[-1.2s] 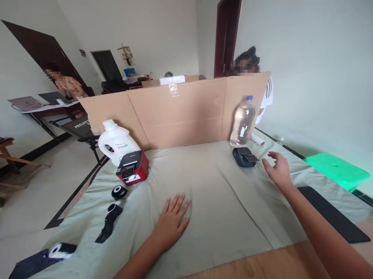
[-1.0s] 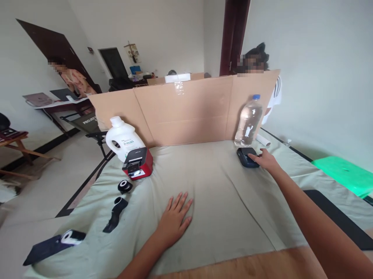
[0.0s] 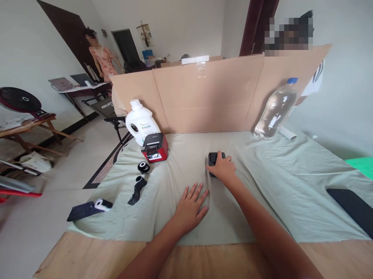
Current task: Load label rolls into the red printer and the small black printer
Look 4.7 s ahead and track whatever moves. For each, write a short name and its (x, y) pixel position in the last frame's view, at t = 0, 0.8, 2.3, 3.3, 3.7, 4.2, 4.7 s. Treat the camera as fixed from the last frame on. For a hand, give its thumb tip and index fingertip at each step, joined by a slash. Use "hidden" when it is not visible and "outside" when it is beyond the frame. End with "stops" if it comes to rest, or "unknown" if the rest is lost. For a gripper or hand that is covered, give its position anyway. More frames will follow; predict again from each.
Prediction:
black label roll: hidden hidden hidden (215, 160) (217, 158) (178, 159) (162, 175)
left hand: (207, 208)/(209, 192) (207, 161)/(209, 161) (206, 163)/(208, 165) (209, 154)/(208, 151) (214, 163)/(216, 160) (182, 163)/(177, 161) (159, 182)/(154, 177)
right hand: (206, 166)/(219, 154) (225, 162)/(220, 156) stops

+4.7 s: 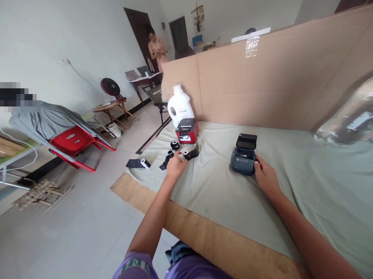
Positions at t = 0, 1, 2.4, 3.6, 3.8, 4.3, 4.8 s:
black label roll: (168, 157) (179, 156) (244, 153) hidden hidden hidden hidden
left hand: (184, 160)/(181, 155) (180, 152)/(178, 149) (240, 180)/(244, 166) (239, 179)/(242, 166) (239, 179)/(242, 166) (238, 154)/(236, 149) (240, 155)/(236, 148)
right hand: (256, 162)/(253, 155) (254, 161)/(252, 154) (248, 153)/(245, 152) (246, 157)/(244, 148) (247, 157)/(244, 148) (247, 157)/(244, 147) (253, 158)/(249, 147)

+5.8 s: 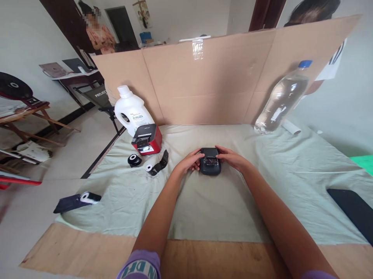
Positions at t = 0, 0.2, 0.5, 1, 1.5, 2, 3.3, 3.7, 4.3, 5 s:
small black printer: (210, 161) (210, 160) (210, 161) (210, 162) (210, 162) (210, 163) (210, 162) (250, 148) (270, 144) (270, 144)
left hand: (204, 155)/(201, 149) (204, 155)/(201, 149) (204, 155)/(200, 149) (204, 156)/(200, 149) (204, 156)/(200, 149) (206, 155)/(200, 149) (208, 162)/(200, 150) (250, 150)/(236, 137) (272, 142)/(258, 134) (119, 177)/(119, 173)

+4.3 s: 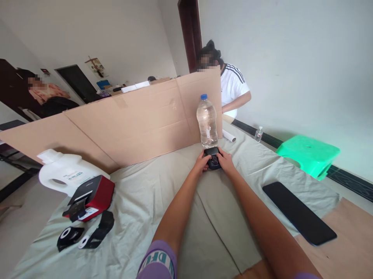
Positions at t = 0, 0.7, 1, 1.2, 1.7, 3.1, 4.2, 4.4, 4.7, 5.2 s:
red label printer: (90, 198) (90, 198) (89, 199) (91, 196) (124, 187) (154, 199) (149, 201) (150, 205) (148, 205) (144, 195)
black label roll: hidden hidden hidden hidden hidden hidden (146, 193) (134, 195) (123, 192) (87, 197)
left hand: (212, 157)/(204, 150) outside/(23, 278) (59, 213)/(65, 212) (61, 210)/(69, 213) (91, 210)/(103, 198) (134, 220)/(139, 209) (130, 222)/(135, 207) (128, 223)/(134, 208) (126, 224)/(133, 208) (127, 223)/(135, 211)
right hand: (218, 153)/(217, 148) (168, 184)/(167, 174) (84, 209)/(93, 189) unknown

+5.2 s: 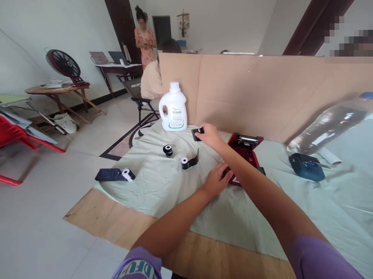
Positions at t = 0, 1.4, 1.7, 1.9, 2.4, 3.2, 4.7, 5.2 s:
black label roll: (199, 133) (182, 143) stops
wide dark blue label roll: (128, 175) (142, 165) (206, 152) (233, 146) (227, 149) (216, 154) (213, 155) (211, 154)
left hand: (231, 171)/(235, 166) (231, 171)/(234, 161) (226, 170)/(227, 164) (232, 178)/(235, 181) (219, 154)/(217, 154) (216, 144)/(216, 136) (215, 146)/(214, 144) (215, 160)/(218, 158)
right hand: (197, 133)/(199, 131) (143, 171)/(142, 167) (209, 157)/(204, 151) (235, 150)/(229, 148) (234, 150)/(228, 152) (217, 160)/(213, 156) (220, 150)/(221, 156) (223, 149)/(221, 155)

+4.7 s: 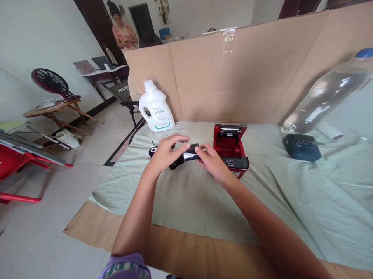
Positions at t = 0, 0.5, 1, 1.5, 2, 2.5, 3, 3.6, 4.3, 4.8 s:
wide dark blue label roll: (191, 153) (187, 153) (187, 149) (194, 148) (189, 148) (185, 147) (141, 147) (142, 158) (144, 158) (145, 161)
left hand: (188, 145)/(190, 141) (188, 160)/(194, 156) (187, 152)/(190, 147) (193, 150)/(198, 145) (195, 153)/(190, 148) (198, 154)/(185, 148) (148, 138)/(147, 145) (149, 157)/(144, 156) (152, 160)/(144, 160) (140, 156)/(128, 152)
right hand: (195, 147)/(199, 153) (197, 147)/(196, 152) (191, 156)/(193, 158) (197, 150)/(200, 154) (193, 152)/(189, 156) (197, 150)/(189, 142) (187, 172)/(181, 170) (186, 174)/(182, 172) stops

